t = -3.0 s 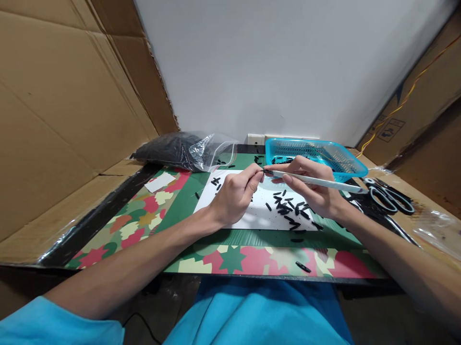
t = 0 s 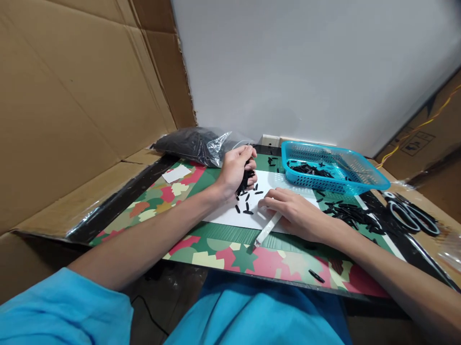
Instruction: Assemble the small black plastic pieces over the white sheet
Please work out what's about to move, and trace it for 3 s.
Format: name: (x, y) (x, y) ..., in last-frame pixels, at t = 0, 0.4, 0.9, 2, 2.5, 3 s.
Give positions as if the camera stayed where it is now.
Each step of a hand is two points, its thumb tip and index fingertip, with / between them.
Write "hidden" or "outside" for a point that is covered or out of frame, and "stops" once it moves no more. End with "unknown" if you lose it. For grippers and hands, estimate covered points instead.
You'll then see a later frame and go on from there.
white pen-like tool: (269, 227) (253, 224) (326, 183) (320, 186) (271, 205) (288, 189)
handful of small black plastic pieces: (246, 179) (245, 178) (256, 199) (262, 181) hidden hidden
left hand: (256, 144)/(253, 156) (255, 145)/(253, 156) (280, 163)/(274, 178) (279, 167)/(272, 180) (279, 171)/(273, 181) (280, 172)/(275, 185)
right hand: (273, 213)/(261, 211) (262, 215)/(250, 218) (286, 181)/(288, 179) (287, 175)/(287, 169) (284, 203)/(273, 199) (281, 194)/(277, 167)

